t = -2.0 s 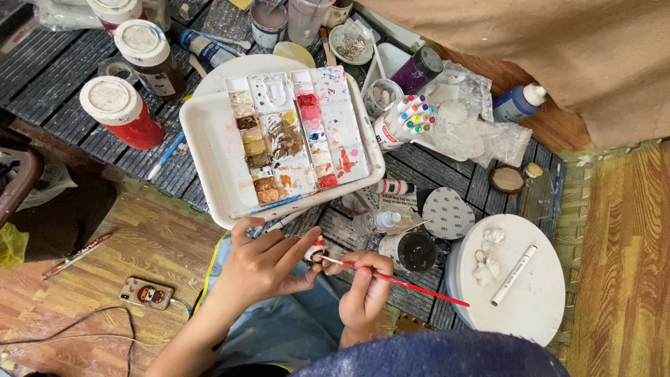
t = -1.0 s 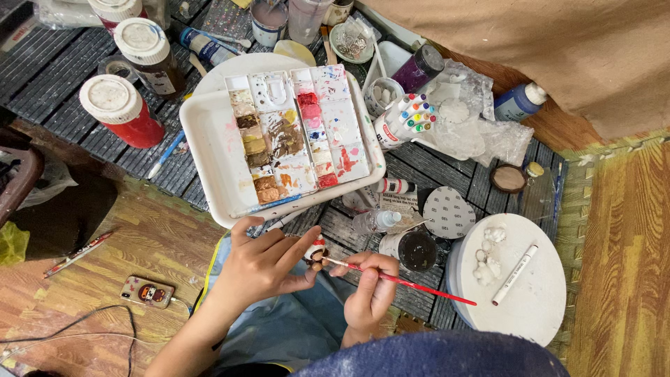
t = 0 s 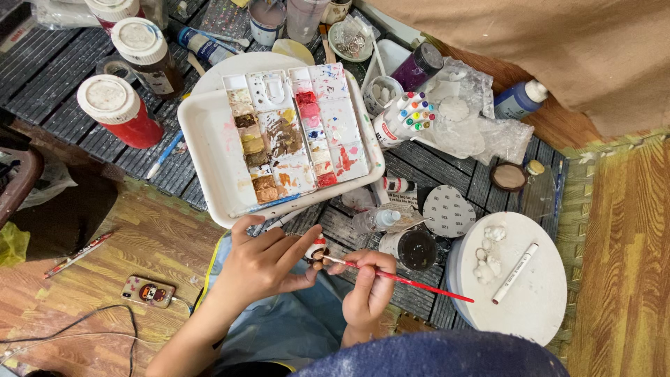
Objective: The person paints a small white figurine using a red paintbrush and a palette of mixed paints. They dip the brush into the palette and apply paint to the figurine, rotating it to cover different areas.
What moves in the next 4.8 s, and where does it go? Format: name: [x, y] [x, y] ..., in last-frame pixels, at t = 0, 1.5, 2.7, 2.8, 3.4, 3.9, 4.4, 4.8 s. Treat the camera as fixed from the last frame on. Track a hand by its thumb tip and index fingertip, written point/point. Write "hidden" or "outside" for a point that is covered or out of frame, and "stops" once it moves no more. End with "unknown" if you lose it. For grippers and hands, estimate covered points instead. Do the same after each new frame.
red paintbrush: [401, 279] [400, 280] [394, 285] [395, 287] [403, 259] stops
right hand: [368, 268]/[361, 260] [366, 269]/[360, 263] [359, 263]/[364, 263] [366, 267]/[360, 258] [357, 252]/[351, 252] [355, 251]/[350, 253] stops

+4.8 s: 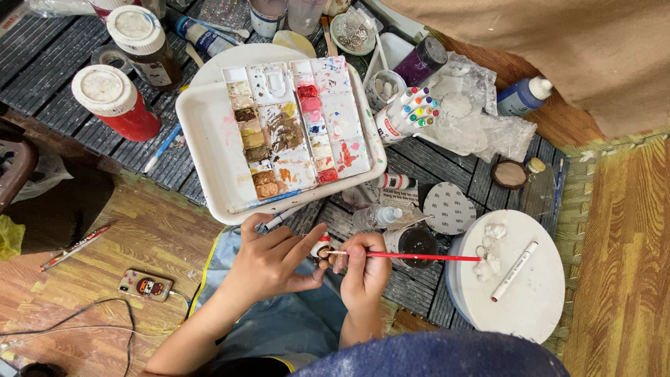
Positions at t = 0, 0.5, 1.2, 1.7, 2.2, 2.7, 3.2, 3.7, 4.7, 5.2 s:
red paintbrush: [404, 256] [405, 256] [407, 257] [404, 256] [405, 256] [406, 257] [406, 259] [406, 260] [420, 265] [402, 267]
small painted figurine with red and white hat: [321, 248] [322, 248] [323, 249] [322, 249] [322, 249] [322, 248] [322, 248] [322, 248] [307, 231] [317, 244]
left hand: [322, 266]/[322, 225] [323, 265]/[322, 224] [323, 264]/[322, 225] [322, 265]/[324, 225] [321, 264]/[323, 225] [322, 265]/[323, 225] [322, 263]/[323, 223] [322, 264]/[323, 224] [310, 241]/[300, 210] [318, 254]/[311, 221]
right hand: [355, 244]/[350, 248] [359, 245]/[353, 247] [366, 248]/[356, 249] [360, 248]/[351, 251] [360, 245]/[352, 248] [363, 248]/[355, 250] [361, 247]/[354, 249] [361, 247]/[354, 248] [404, 257]/[388, 255] [362, 260]/[356, 255]

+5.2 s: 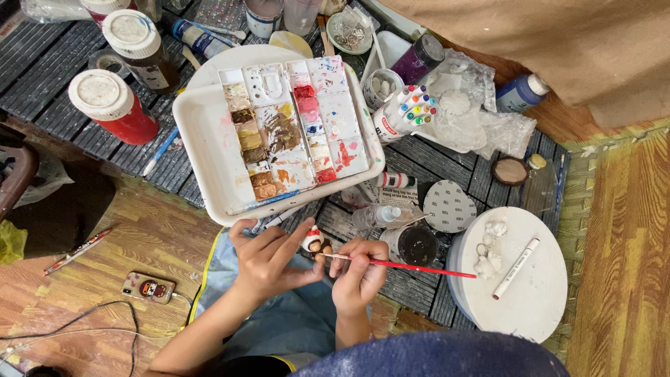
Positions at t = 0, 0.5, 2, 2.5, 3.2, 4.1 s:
red paintbrush: [401, 266] [412, 284] [527, 368] [508, 235] [470, 186] [467, 168]
small painted figurine with red and white hat: [315, 244] [312, 244] [484, 299] [473, 197] [428, 166] [418, 159]
left hand: [317, 253]/[309, 220] [314, 254]/[307, 221] [459, 303]/[499, 309] [385, 198]/[394, 175] [434, 156]/[432, 147] [407, 153]/[410, 146]
right hand: [361, 259]/[355, 254] [400, 265]/[399, 259] [501, 302]/[535, 324] [492, 193]/[520, 207] [448, 152]/[474, 160] [437, 140]/[468, 144]

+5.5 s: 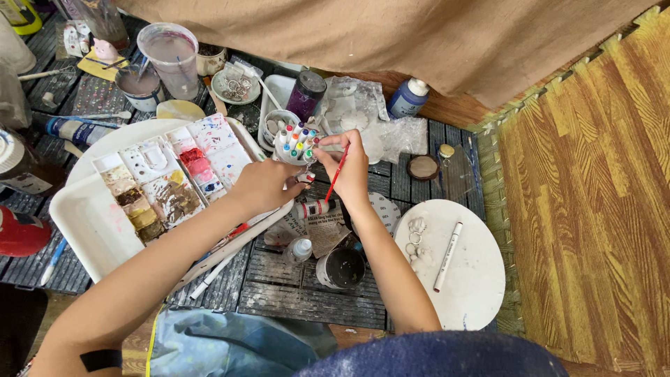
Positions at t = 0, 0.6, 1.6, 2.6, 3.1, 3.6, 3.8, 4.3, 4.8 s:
red paintbrush: [339, 168] [407, 228] [424, 307] [333, 313] [283, 340] [286, 333] [288, 325] [295, 314] [287, 313]
unpainted white bear figurine: [417, 254] hidden [431, 271] [213, 298] [236, 283] [235, 277] [242, 274] [252, 276] [214, 258]
left hand: [302, 189]/[302, 174] [292, 215]/[293, 196] [239, 303]/[239, 280] [214, 291]/[230, 279] [238, 292]/[245, 268] [233, 285]/[241, 274] [241, 292]/[248, 281] [257, 298]/[240, 266] [207, 276]/[214, 256]
right hand: [317, 149]/[342, 146] [388, 200]/[400, 196] [409, 270]/[438, 279] [312, 292]/[327, 297] [256, 323]/[274, 322] [261, 314]/[275, 315] [262, 309]/[275, 307] [268, 290]/[286, 291] [250, 296]/[265, 284]

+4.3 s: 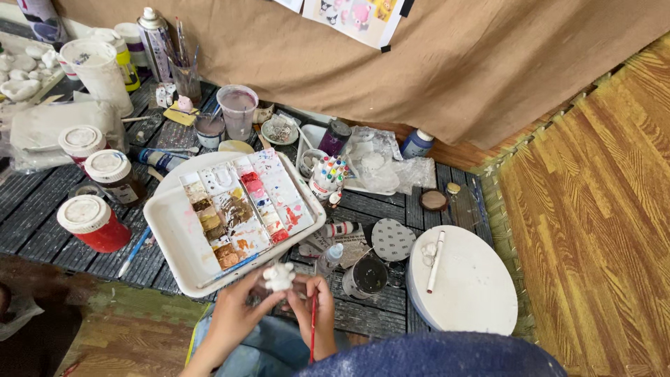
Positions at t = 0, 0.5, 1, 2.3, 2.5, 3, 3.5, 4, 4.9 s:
red paintbrush: [313, 314] [308, 304] [332, 286] [283, 256] [275, 248] [267, 243] stops
unpainted white bear figurine: [278, 276] [248, 260] [140, 261] [166, 258] stops
left hand: [282, 295]/[269, 267] [242, 274]/[248, 259] [142, 272]/[142, 252] [170, 261]/[174, 252] [172, 261]/[175, 251] [173, 259]/[176, 251] [171, 260]/[177, 254] [182, 267]/[171, 253] [183, 267]/[173, 250]
right hand: [290, 291]/[306, 293] [279, 286]/[291, 278] [328, 261]/[316, 276] [265, 255]/[266, 254] [257, 248]/[259, 248] [249, 246]/[252, 245] [250, 243]/[252, 243] [245, 241]/[250, 240] [248, 249]/[248, 246]

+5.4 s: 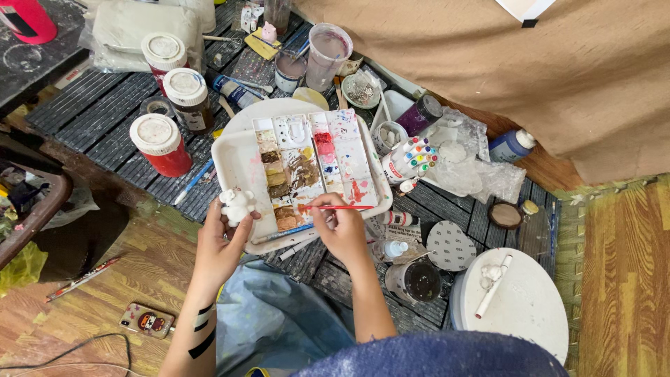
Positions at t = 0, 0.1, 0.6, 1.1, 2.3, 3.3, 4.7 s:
red paintbrush: [333, 207] [326, 210] [333, 205] [329, 206] [331, 216] [337, 217] [370, 234]
unpainted white bear figurine: [237, 204] [237, 205] [236, 204] [238, 203] [233, 201] [232, 202] [261, 219]
left hand: [249, 218]/[242, 198] [249, 218]/[243, 198] [249, 217]/[242, 197] [250, 217]/[244, 197] [245, 214]/[238, 194] [244, 213]/[238, 194] [267, 235]/[265, 208]
right hand: [314, 209]/[316, 206] [309, 214]/[310, 208] [313, 209]/[316, 206] [313, 212]/[314, 208] [316, 219]/[316, 215] [319, 216]/[321, 213] [362, 229]/[358, 227]

